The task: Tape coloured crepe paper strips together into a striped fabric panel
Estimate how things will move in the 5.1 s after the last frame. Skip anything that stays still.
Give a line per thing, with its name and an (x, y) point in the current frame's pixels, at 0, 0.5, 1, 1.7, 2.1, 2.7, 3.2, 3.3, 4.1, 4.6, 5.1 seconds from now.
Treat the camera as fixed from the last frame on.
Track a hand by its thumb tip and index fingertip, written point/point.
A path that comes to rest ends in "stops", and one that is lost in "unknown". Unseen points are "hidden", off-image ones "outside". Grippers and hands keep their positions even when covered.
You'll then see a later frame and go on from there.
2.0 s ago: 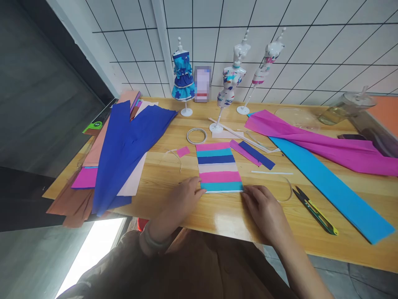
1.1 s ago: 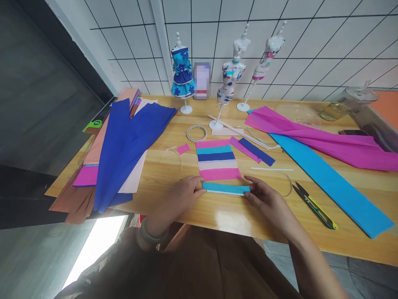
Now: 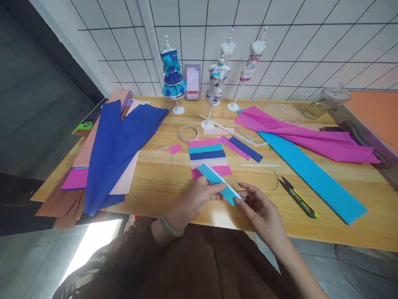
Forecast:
short turquoise crepe paper strip: (219, 184) (231, 192) (234, 187) (236, 189) (236, 190) (238, 187) (237, 194) (236, 194) (238, 197) stops
left hand: (229, 186)/(224, 185) (219, 176)/(219, 179) (231, 188)/(239, 181) (233, 192)/(241, 183) (233, 194)/(241, 181) (234, 193)/(239, 195) (232, 191)/(235, 196) (232, 190)/(236, 195) (232, 188)/(238, 192) (233, 189)/(239, 193) (233, 190)/(240, 194)
right hand: (238, 200)/(238, 186) (255, 201)/(250, 196) (238, 194)/(236, 194) (238, 194)/(236, 196) (241, 195)/(238, 196) (242, 195)/(239, 197) (240, 193)/(237, 197) (240, 192)/(237, 196) (239, 191)/(235, 190) (240, 191)/(234, 190) (241, 191)/(237, 192)

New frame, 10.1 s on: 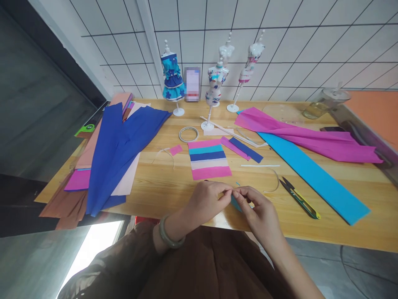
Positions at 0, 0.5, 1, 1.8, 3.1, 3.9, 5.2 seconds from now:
short turquoise crepe paper strip: (236, 202) (235, 198) (235, 199) (235, 199) (222, 185) (235, 203) (239, 199)
left hand: (229, 192)/(235, 198) (229, 193)/(235, 199) (231, 192)/(238, 195) (229, 192)/(235, 199) (211, 166)/(207, 170) (232, 196)/(241, 181) (239, 194)/(239, 195)
right hand: (236, 194)/(232, 198) (236, 194)/(234, 199) (236, 194)/(234, 197) (236, 194)/(234, 198) (242, 197)/(238, 179) (245, 202)/(241, 181) (245, 195)/(248, 177)

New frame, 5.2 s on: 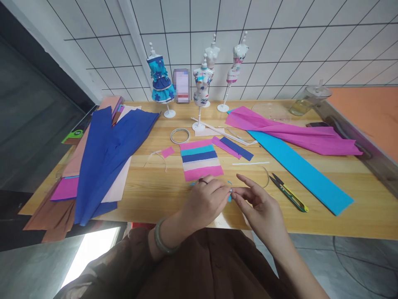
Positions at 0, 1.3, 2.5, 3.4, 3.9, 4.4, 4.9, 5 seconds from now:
left hand: (229, 193)/(229, 194) (227, 192)/(229, 193) (226, 193)/(230, 195) (225, 192)/(230, 196) (226, 193)/(229, 197) (224, 193)/(229, 197) (225, 189)/(229, 192) (222, 187)/(226, 189)

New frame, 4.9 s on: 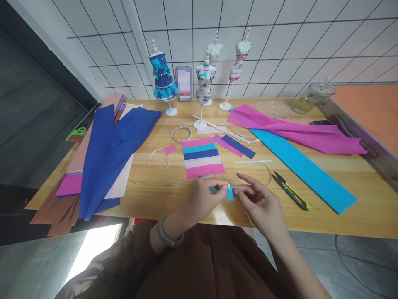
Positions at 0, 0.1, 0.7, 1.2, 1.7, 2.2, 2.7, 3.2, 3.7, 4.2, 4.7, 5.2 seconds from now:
short turquoise crepe paper strip: (228, 194) (227, 193) (235, 194) (232, 195) (233, 195) (262, 198) (251, 197) (225, 195) (211, 189) (206, 184) (208, 185) (212, 191)
white tape backing strip: (228, 186) (228, 186) (208, 177) (184, 175) (177, 172) (162, 169) stops
left hand: (227, 186)/(231, 189) (224, 184)/(228, 187) (194, 174)/(195, 175) (167, 171)/(168, 172) (156, 169)/(157, 169) (140, 168)/(145, 172) (167, 179)/(159, 171) (215, 191)/(225, 187) (210, 177)/(208, 174) (200, 170)/(196, 170) (194, 173)/(197, 174) (194, 179)/(199, 179)
right hand: (235, 190)/(237, 174) (237, 190)/(239, 175) (260, 195)/(260, 184) (258, 198)/(260, 188) (260, 198)/(263, 188) (285, 198)/(291, 188) (264, 194)/(271, 182) (239, 199)/(241, 181) (240, 192)/(239, 175) (224, 194)/(223, 187) (231, 192)/(230, 191) (232, 200)/(231, 199)

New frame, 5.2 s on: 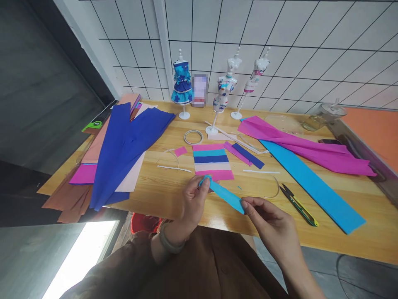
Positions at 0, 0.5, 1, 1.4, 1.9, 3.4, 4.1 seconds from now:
short turquoise crepe paper strip: (225, 194) (236, 191) (238, 202) (231, 199) (222, 188) (216, 182) (216, 182)
left hand: (209, 181)/(212, 182) (204, 182)/(211, 181) (210, 187)/(208, 186) (205, 189)/(204, 193) (202, 184)/(201, 186) (196, 181)/(196, 184) (196, 182)/(196, 185)
right hand: (245, 205)/(242, 204) (263, 206)/(262, 203) (268, 218)/(267, 214) (257, 206)/(256, 203) (243, 188)/(244, 180) (234, 177)/(235, 168) (232, 177)/(234, 169)

